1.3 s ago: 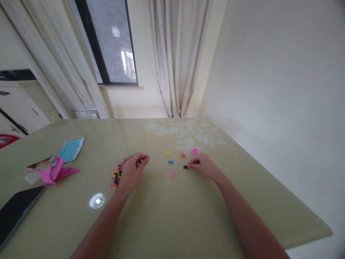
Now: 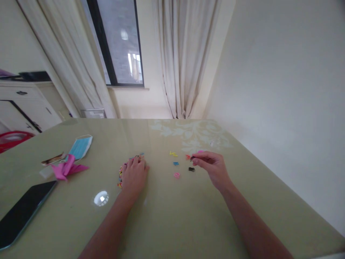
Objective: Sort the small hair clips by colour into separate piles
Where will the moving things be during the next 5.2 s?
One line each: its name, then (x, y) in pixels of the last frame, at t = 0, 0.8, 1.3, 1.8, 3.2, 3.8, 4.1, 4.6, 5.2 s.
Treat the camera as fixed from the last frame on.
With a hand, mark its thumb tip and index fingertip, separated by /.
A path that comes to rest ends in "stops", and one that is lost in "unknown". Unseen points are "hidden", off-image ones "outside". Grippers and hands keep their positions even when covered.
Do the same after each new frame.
black hair clip: (192, 158) (191, 167) hidden hidden hidden hidden hidden hidden hidden
blue hair clip: hidden hidden (168, 163) (179, 167) (177, 162) hidden hidden hidden hidden
blue hair clip: hidden hidden hidden hidden hidden (159, 159) (165, 167) (173, 160) (179, 157)
left hand: (145, 166)/(145, 164) (150, 157)/(151, 159) (167, 164)/(166, 165) (169, 167)/(172, 167) (146, 161)/(149, 160) (159, 158)/(158, 155) (166, 163)/(164, 159) (160, 161)/(161, 159) (146, 166)/(147, 168)
right hand: (193, 160)/(192, 157) (193, 167)/(192, 167) (189, 169)/(189, 166) (180, 166)/(180, 168) (179, 160)/(178, 162) (168, 163)/(169, 162) (163, 170)/(169, 168) (176, 158)/(175, 160) (183, 156)/(182, 155)

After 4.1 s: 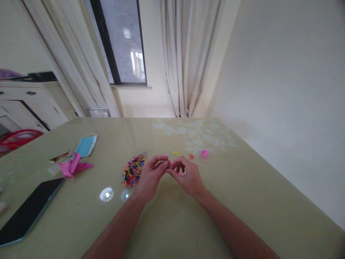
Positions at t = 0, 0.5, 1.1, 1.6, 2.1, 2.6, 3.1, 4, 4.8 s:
blue hair clip: (168, 166) (176, 159) (182, 157) (184, 156) (179, 162) (179, 163) hidden hidden hidden
black hair clip: hidden hidden hidden hidden hidden (162, 159) (170, 164) (190, 153) (195, 168)
left hand: (169, 162)/(167, 159) (163, 160)/(163, 158) (149, 165)/(150, 166) (151, 162)/(152, 164) (151, 158)/(154, 159) (162, 158)/(161, 156) (170, 164)/(168, 163) (150, 163)/(152, 165) (169, 166)/(169, 166)
right hand: (166, 169)/(171, 168) (179, 158)/(178, 160) (186, 156)/(185, 154) (186, 154)/(184, 154) (181, 159)/(179, 161) (182, 159)/(180, 161) (171, 165)/(170, 166) (193, 152)/(192, 154) (193, 163)/(194, 165)

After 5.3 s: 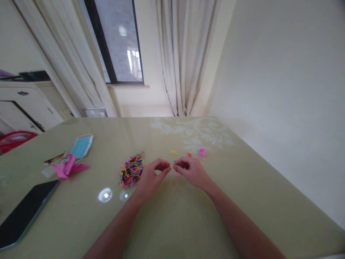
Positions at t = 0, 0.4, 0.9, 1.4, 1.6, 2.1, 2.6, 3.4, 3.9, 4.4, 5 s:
yellow hair clip: (171, 167) (180, 159) (178, 152) (178, 152) hidden hidden hidden hidden hidden hidden hidden
yellow hair clip: hidden hidden hidden hidden hidden (172, 166) (179, 158) (188, 154) (175, 151) hidden hidden
black hair clip: hidden hidden hidden hidden hidden hidden hidden hidden hidden (172, 162) (188, 159)
left hand: (171, 167)/(170, 167) (144, 161)/(144, 156) (144, 159)/(144, 161) (145, 157)/(146, 158) (147, 153)/(149, 153) (172, 165)/(172, 168) (160, 160)/(161, 159) (144, 162)/(150, 157) (146, 159)/(151, 156) (170, 161)/(168, 159) (148, 161)/(149, 160)
right hand: (173, 166)/(173, 169) (183, 158)/(182, 158) (181, 150)/(179, 151) (182, 152)/(180, 154) (181, 158)/(179, 158) (173, 166)/(172, 167) (183, 159)/(181, 158) (188, 156)/(188, 154) (177, 150)/(175, 150) (175, 165)/(175, 161) (191, 158)/(190, 158)

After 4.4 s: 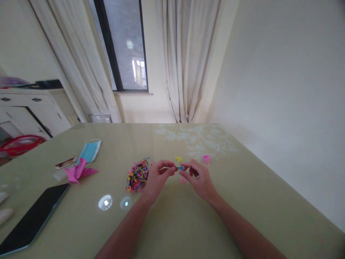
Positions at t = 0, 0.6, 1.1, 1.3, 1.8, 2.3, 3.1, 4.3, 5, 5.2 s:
black hair clip: (177, 168) (194, 165) (197, 172) hidden hidden hidden hidden hidden hidden hidden
red-orange hair clip: hidden hidden hidden hidden (175, 169) (182, 175) (198, 160) hidden hidden hidden
red-orange hair clip: hidden hidden hidden hidden hidden hidden hidden (176, 170) (189, 166) (190, 168)
left hand: (175, 167)/(173, 166) (152, 167)/(153, 166) (152, 165)/(154, 166) (156, 163)/(157, 164) (175, 171)/(175, 170) (180, 175)/(180, 176) (151, 167)/(152, 163) (175, 171)/(175, 169) (153, 169)/(151, 164) (150, 169)/(149, 168)
right hand: (181, 171)/(180, 167) (197, 165)/(196, 164) (197, 164)/(197, 166) (198, 169)/(199, 174) (192, 167)/(190, 168) (183, 173)/(182, 174) (201, 160)/(199, 163) (181, 172)/(180, 168) (191, 167)/(189, 168) (194, 168)/(191, 169)

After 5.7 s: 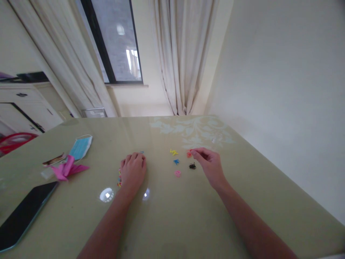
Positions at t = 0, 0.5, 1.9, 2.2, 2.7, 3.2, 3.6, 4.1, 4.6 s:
yellow hair clip: hidden hidden hidden hidden hidden hidden (172, 167) (181, 162) (170, 144)
left hand: (143, 159)/(144, 160) (143, 157)/(146, 156) (149, 165)/(150, 163) (147, 165)/(148, 168) (150, 160)/(152, 162) (158, 162)/(161, 162) (171, 169)/(171, 167) (157, 162)/(158, 160) (145, 161)/(148, 163)
right hand: (192, 152)/(189, 154) (192, 153)/(191, 156) (188, 158)/(186, 157) (190, 157)/(188, 157) (195, 151)/(193, 153) (192, 152)/(189, 154) (173, 169)/(172, 168) (182, 163)/(180, 164) (174, 145)/(170, 144)

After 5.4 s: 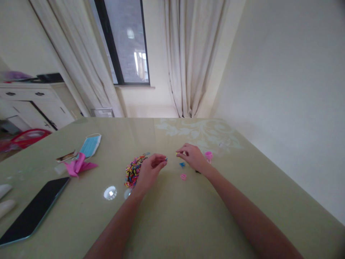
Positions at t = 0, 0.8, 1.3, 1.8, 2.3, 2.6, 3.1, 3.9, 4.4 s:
blue hair clip: (166, 158) (184, 148) (184, 149) (183, 163) hidden hidden hidden hidden hidden
black hair clip: hidden hidden hidden (155, 162) (170, 162) (172, 164) (185, 150) (195, 163) (197, 167)
left hand: (167, 162)/(166, 159) (152, 163)/(151, 160) (150, 162)/(153, 160) (153, 163)/(154, 164) (168, 162)/(170, 163) (171, 164)/(172, 166) (150, 163)/(151, 158) (150, 162)/(151, 163) (151, 161)/(153, 162)
right hand: (177, 155)/(176, 155) (187, 147)/(188, 149) (187, 148)/(187, 150) (184, 162)/(184, 164) (175, 164)/(175, 163) (173, 164)/(173, 165) (190, 150)/(188, 149) (197, 161)/(197, 162) (202, 168)/(201, 166)

